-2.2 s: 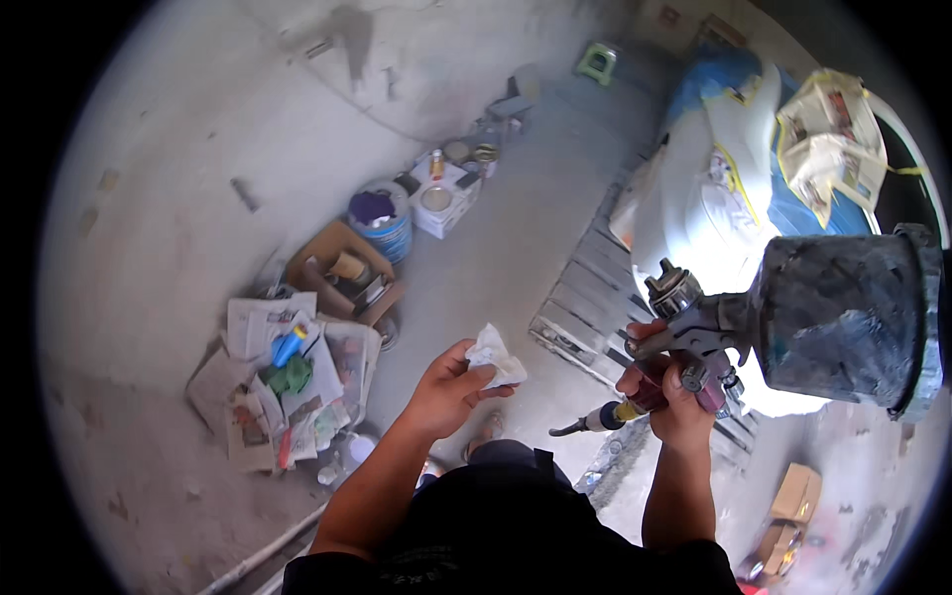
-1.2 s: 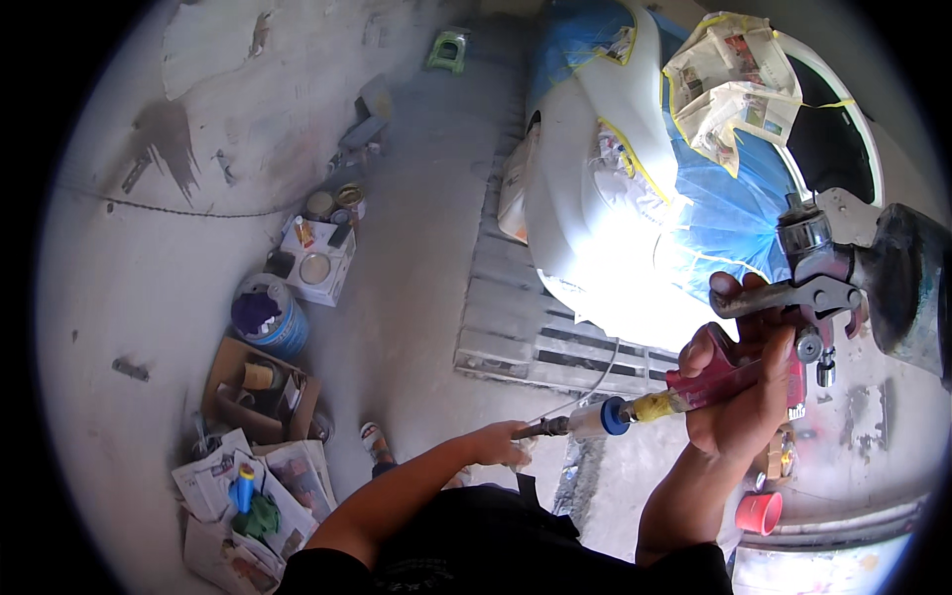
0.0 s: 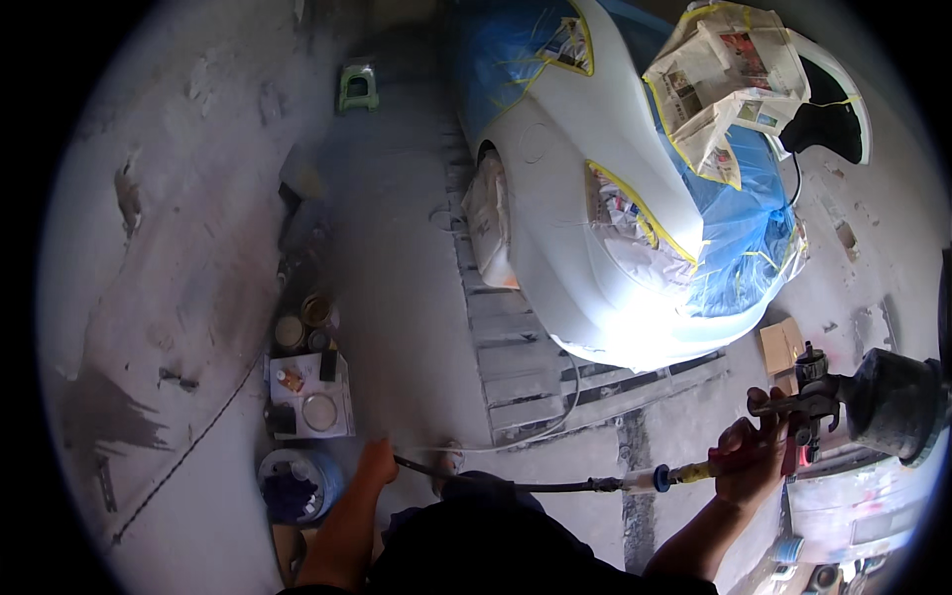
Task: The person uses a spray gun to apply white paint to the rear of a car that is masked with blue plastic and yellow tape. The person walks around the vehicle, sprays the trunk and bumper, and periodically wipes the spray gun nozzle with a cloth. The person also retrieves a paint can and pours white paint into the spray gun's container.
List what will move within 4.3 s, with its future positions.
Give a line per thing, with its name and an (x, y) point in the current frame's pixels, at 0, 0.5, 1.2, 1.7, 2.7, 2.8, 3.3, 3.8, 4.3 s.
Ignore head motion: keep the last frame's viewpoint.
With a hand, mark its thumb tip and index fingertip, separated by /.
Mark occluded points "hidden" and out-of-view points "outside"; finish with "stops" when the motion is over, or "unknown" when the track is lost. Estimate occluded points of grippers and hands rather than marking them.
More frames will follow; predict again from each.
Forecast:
paint spray gun: (848, 405) (786, 289) (661, 219) (593, 188) (476, 231) (475, 235) (449, 264) (438, 277) (428, 291)
crumpled white cloth: hidden hidden hidden hidden (340, 173) (339, 175) (441, 196) (440, 233) (425, 245)
black and grey air hose: (513, 486) (428, 348) (392, 245) (407, 203) (372, 189) (371, 192) (407, 176) (413, 198) (402, 201)
left hand: (390, 463)/(387, 448) (344, 376)/(339, 372) (343, 259)/(344, 257) (358, 210)/(360, 211) (348, 175)/(349, 177) (348, 179)/(350, 182) (439, 197)/(446, 201) (444, 226)/(450, 236) (532, 202)/(554, 210)
right hand: (789, 421)/(777, 386) (678, 294)/(703, 283) (574, 224)/(592, 234) (533, 176)/(547, 195) (449, 203)/(454, 209) (447, 206)/(453, 212) (433, 226)/(445, 236) (431, 233)/(446, 242) (421, 253)/(437, 255)

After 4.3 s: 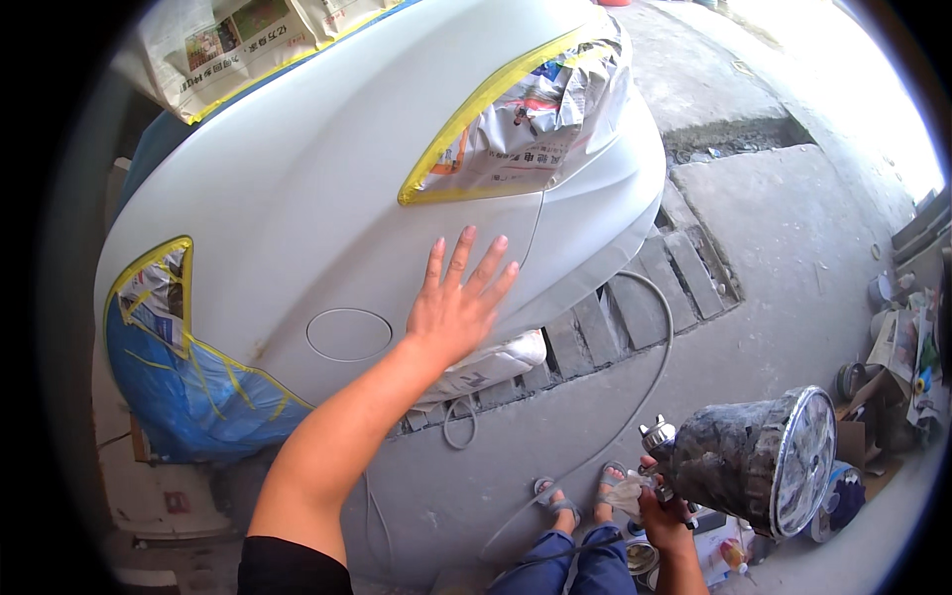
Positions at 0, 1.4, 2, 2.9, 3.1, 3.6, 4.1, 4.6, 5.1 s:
paint spray gun: (721, 464) (722, 463) (719, 492) outside outside outside outside outside (318, 583)
crumpled white cloth: (628, 492) (625, 497) (606, 533) outside outside outside outside outside (387, 578)
black and grey air hose: (558, 556) (553, 557) (526, 583) (335, 589) outside outside outside outside outside
left hand: (492, 317)/(517, 269) (481, 306)/(508, 264) (515, 525)/(516, 515) outside outside outside outside outside (382, 579)/(382, 565)
right hand: (641, 493)/(647, 468) (641, 499)/(644, 470) (623, 530)/(621, 503) outside outside outside outside outside outside

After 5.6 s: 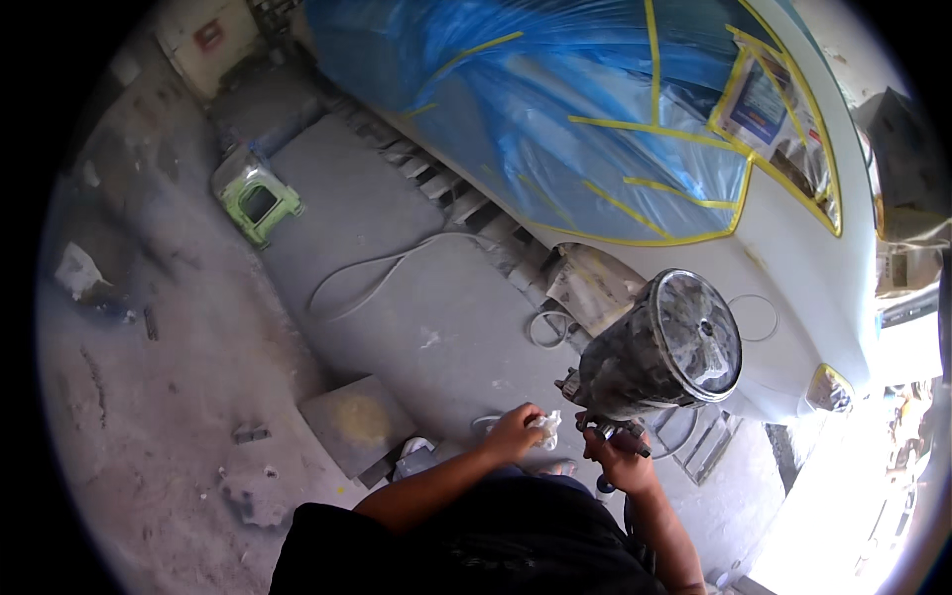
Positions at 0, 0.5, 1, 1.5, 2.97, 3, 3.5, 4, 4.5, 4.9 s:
paint spray gun: (643, 364) (729, 453) (741, 523) (732, 480) (752, 425) (757, 431) (752, 434) (781, 451) (772, 404) (777, 487)
crumpled white cloth: (546, 428) (650, 357) (747, 352) (633, 351) (558, 336) (556, 337) (541, 337) (524, 337) (517, 339) (503, 345)
black and grey air hose: (483, 421) (593, 471) (648, 460) (635, 399) (634, 384) (632, 384) (633, 385) (639, 384) (665, 380) (632, 397)
left hand: (542, 430)/(542, 416) (641, 365)/(645, 345) (739, 353)/(746, 339) (624, 346)/(633, 341) (555, 332)/(562, 328) (553, 332)/(560, 328) (539, 333)/(545, 330) (523, 334)/(528, 330) (516, 335)/(521, 330) (500, 339)/(506, 334)
right hand: (587, 437)/(590, 432) (658, 469)/(655, 466) (688, 499)/(686, 487) (682, 439)/(679, 434) (697, 400)/(696, 396) (701, 403)/(698, 401) (700, 402)/(695, 402) (731, 422)/(725, 424) (713, 386)/(711, 384) (735, 452)/(729, 454)

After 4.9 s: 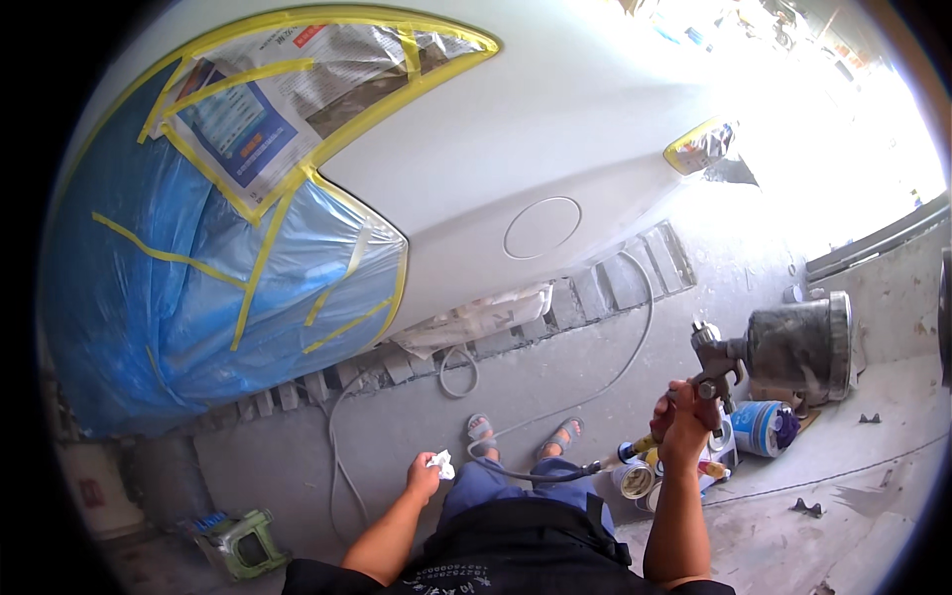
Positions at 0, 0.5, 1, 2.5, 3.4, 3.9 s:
paint spray gun: (759, 357) (685, 353) (775, 300) (768, 301) (697, 350) (630, 377)
crumpled white cloth: (442, 464) (449, 471) (469, 480) (506, 489) (503, 511) (477, 537)
black and grey air hose: (528, 476) (553, 467) (613, 415) (660, 398) (603, 443) (558, 470)
left hand: (435, 465)/(434, 456) (446, 472)/(444, 463) (465, 481)/(463, 473) (504, 490)/(501, 481) (501, 511)/(496, 504) (475, 540)/(472, 530)
right hand: (678, 384)/(674, 386) (625, 398)/(623, 393) (725, 326)/(721, 330) (725, 317)/(725, 317) (654, 364)/(657, 358) (594, 396)/(597, 389)

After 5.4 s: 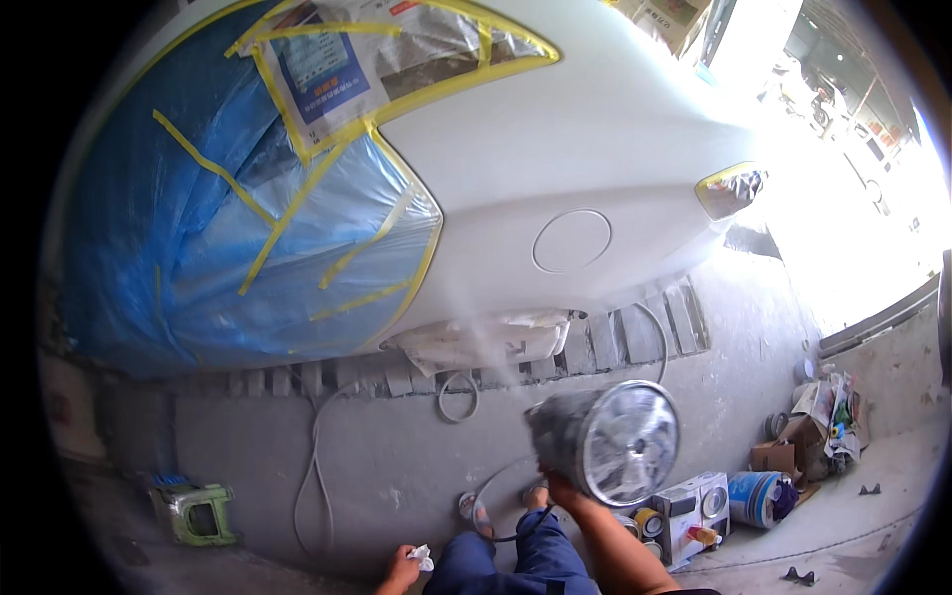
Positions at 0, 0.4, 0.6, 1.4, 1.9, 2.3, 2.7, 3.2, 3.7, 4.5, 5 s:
paint spray gun: (598, 440) (746, 373) (808, 345) (759, 205) (868, 277) (816, 175) (848, 147) (885, 203) (869, 211) (880, 326) (873, 297)
crumpled white cloth: (421, 558) (442, 548) (462, 527) (448, 496) (498, 489) (544, 464) (601, 449) (666, 435) (661, 302) (696, 161) (727, 300)
black and grey air hose: (503, 537) (545, 520) (591, 510) (572, 504) (666, 460) (756, 447) (761, 436) (793, 411) (835, 380) (770, 410) (806, 391)
left hand: (418, 559)/(415, 550) (441, 547)/(435, 539) (463, 524)/(456, 518) (445, 495)/(440, 488) (494, 487)/(489, 480) (541, 466)/(536, 454) (600, 450)/(598, 440) (663, 435)/(660, 425) (658, 307)/(653, 295) (710, 133)/(688, 102) (733, 276)/(719, 266)
right hand: (551, 465)/(549, 460) (685, 404)/(681, 414) (749, 385)/(744, 397) (689, 303)/(678, 318) (823, 315)/(812, 327) (784, 267)/(777, 280) (822, 217)/(810, 236) (865, 242)/(859, 253) (854, 273)/(843, 270) (853, 349)/(851, 349) (852, 326)/(849, 325)

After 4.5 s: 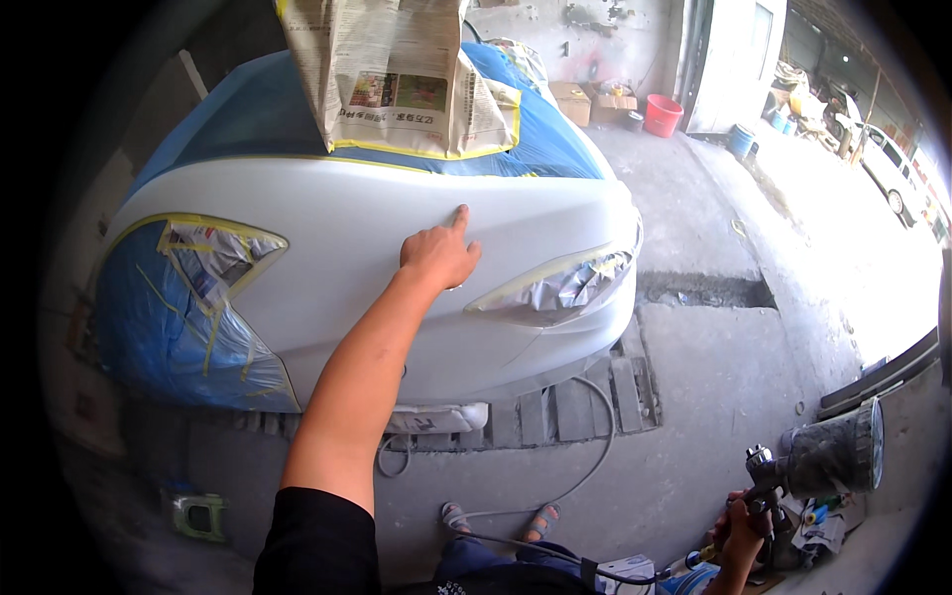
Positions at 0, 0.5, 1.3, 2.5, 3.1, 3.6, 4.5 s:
paint spray gun: (803, 466) (789, 430) (792, 237) (783, 159) (385, 140) (445, 317) (661, 527)
crumpled white cloth: (455, 286) (506, 431) (520, 535) (510, 530) (446, 528) (420, 539) (430, 576)
black and grey air hose: (550, 552) (576, 554) (624, 507) (604, 544) (453, 558) (425, 573) (489, 587)
left hand: (472, 246)/(459, 209) (520, 405)/(509, 391) (533, 515)/(527, 517) (520, 512)/(516, 511) (455, 511)/(453, 509) (430, 523)/(429, 522) (440, 559)/(433, 561)
right hand: (737, 499)/(740, 494) (724, 477)/(723, 472) (758, 298)/(753, 311) (757, 241)/(759, 260) (379, 241)/(418, 264) (423, 421)/(438, 434) (598, 546)/(609, 531)

